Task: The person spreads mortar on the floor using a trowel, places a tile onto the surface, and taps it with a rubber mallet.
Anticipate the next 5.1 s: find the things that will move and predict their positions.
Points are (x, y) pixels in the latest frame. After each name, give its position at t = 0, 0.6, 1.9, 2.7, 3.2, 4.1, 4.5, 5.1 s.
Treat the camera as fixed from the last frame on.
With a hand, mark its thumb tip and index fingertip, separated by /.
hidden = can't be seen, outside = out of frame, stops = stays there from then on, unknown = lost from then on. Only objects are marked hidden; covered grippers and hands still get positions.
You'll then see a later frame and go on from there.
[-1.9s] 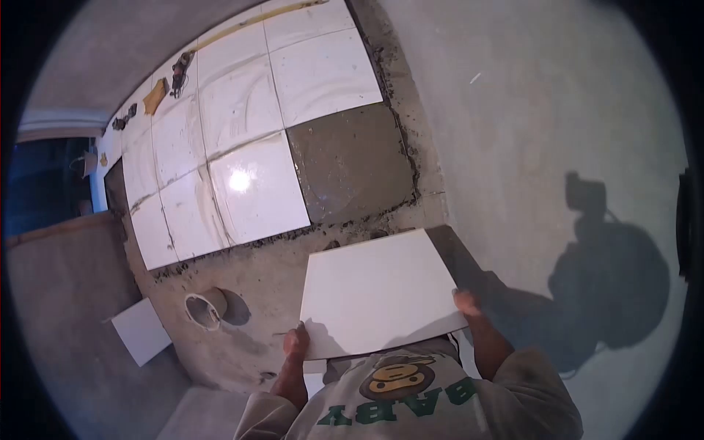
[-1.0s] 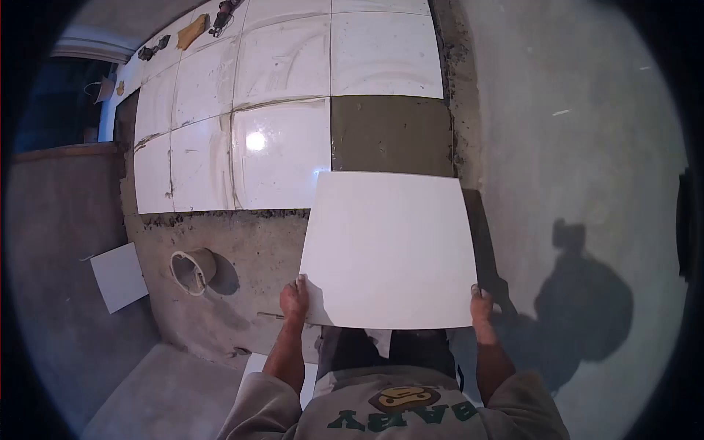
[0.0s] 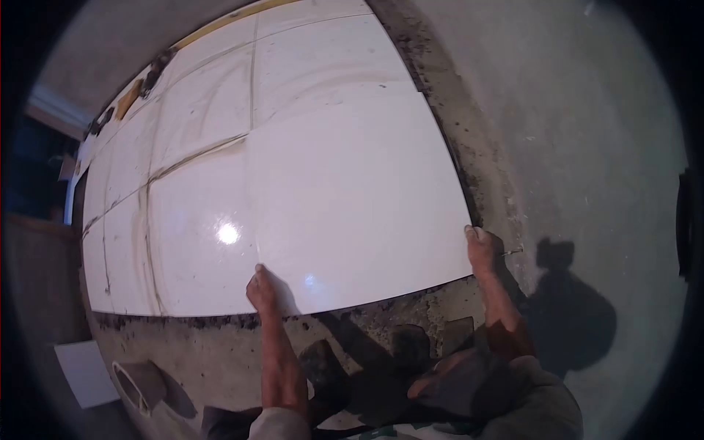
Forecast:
left hand: (257, 267)/(271, 281) (262, 266)/(277, 278) (261, 259)/(270, 275) (261, 267)/(268, 279) (264, 265)/(265, 271) (168, 247)/(170, 237) (237, 280)/(235, 277) (302, 277)/(279, 268)
right hand: (468, 226)/(468, 239) (468, 228)/(468, 239) (463, 225)/(464, 234) (460, 225)/(464, 224) (456, 226)/(462, 228) (482, 180)/(483, 157) (406, 233)/(408, 218) (353, 204)/(358, 169)

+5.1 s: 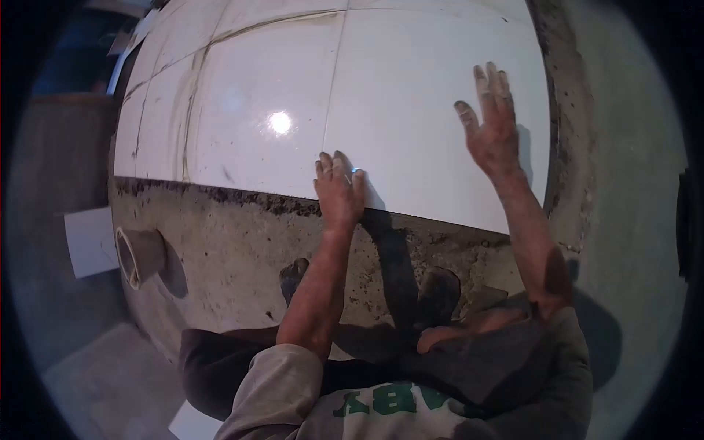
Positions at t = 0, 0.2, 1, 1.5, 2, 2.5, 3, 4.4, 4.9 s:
left hand: (359, 172)/(335, 153) (364, 171)/(336, 154) (366, 174)/(337, 153) (339, 157)/(330, 141) (332, 150)/(328, 141) (253, 205)/(250, 194) (194, 315)/(187, 308) (217, 309)/(213, 308) (222, 359)/(220, 361)
right hand: (458, 105)/(477, 70) (451, 103)/(468, 72) (435, 116)/(448, 89) (550, 262)/(557, 254) (474, 340)/(488, 338) (340, 218)/(343, 205) (242, 262)/(236, 247) (137, 150)/(133, 135) (136, 149)/(136, 137)

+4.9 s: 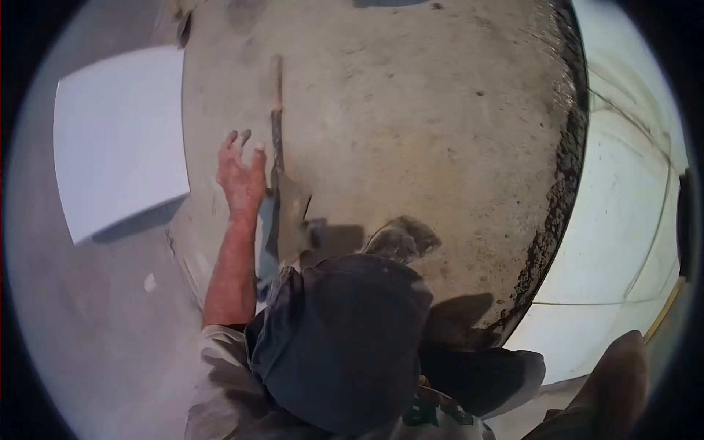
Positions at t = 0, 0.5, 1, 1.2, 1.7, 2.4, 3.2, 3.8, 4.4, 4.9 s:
rubber mallet with wooden handle: hidden (265, 281) (273, 278) (230, 311) (600, 287) (540, 394) (551, 390) (553, 412) (544, 411) (549, 396)
left hand: (261, 148)/(247, 135) (257, 298)/(254, 298) (263, 273)/(273, 274) (254, 278)/(261, 265) (565, 315)/(564, 299) (556, 348)/(573, 337) (554, 309)/(562, 309) stops

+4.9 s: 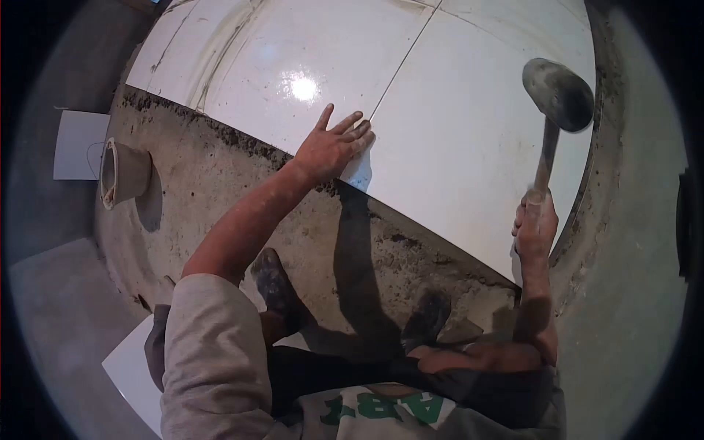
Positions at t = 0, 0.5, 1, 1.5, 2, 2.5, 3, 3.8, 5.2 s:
rubber mallet with wooden handle: (550, 134) (495, 163) (544, 165) (530, 176) (509, 144) (597, 156) (519, 136) (517, 166) (494, 157)
right hand: (530, 192)/(522, 202) (512, 213)/(511, 218) (521, 212)/(519, 217) (519, 233)/(510, 242) (512, 195)/(502, 209) (563, 188)/(548, 191) (520, 191)/(517, 202) (515, 221)/(508, 230) (546, 165)/(560, 156)

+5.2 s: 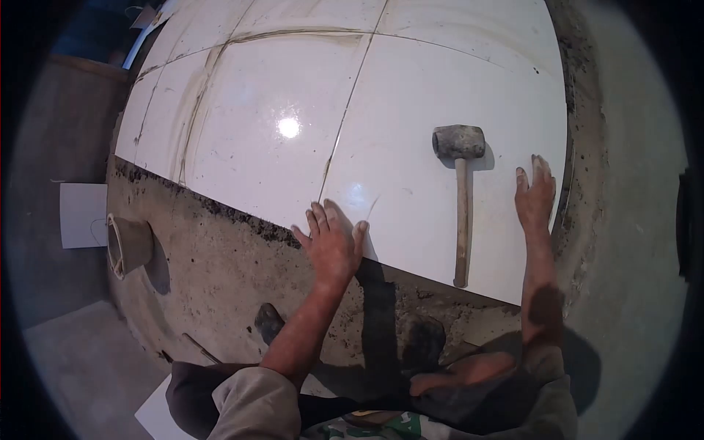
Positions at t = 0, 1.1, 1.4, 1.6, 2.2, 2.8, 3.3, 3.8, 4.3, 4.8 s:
rubber mallet with wooden handle: (462, 178) (451, 176) (465, 175) (488, 165) (527, 157) (513, 144) (536, 153) (581, 123) (556, 111) (535, 123)
left hand: (363, 224)/(324, 204) (429, 204)/(422, 150) (442, 205)/(433, 144) (451, 198)/(441, 138) (456, 191)/(459, 130) stops
right hand: (519, 172)/(533, 157) (460, 230)/(480, 224) (484, 239)/(473, 246) (492, 238)/(492, 245) (531, 216)/(518, 231) (516, 223)/(514, 232) (536, 203)/(532, 215) (567, 203)/(557, 209) (561, 200)/(556, 211) (542, 205)/(542, 217)

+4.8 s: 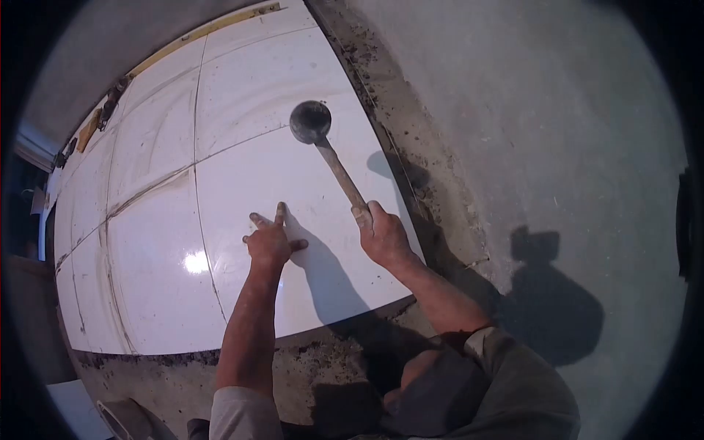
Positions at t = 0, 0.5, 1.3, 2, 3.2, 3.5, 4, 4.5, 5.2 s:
rubber mallet with wooden handle: (327, 152) (355, 155) (320, 162) (354, 121) (323, 168) (335, 176) (328, 117) (321, 185) (317, 177)
right hand: (356, 213)/(368, 219) (367, 219)/(375, 230) (349, 222)/(357, 233) (370, 194)/(368, 214) (354, 223)/(365, 231) (365, 226)/(376, 230) (363, 201)/(369, 212) (361, 232)/(372, 241) (357, 232)/(371, 237)

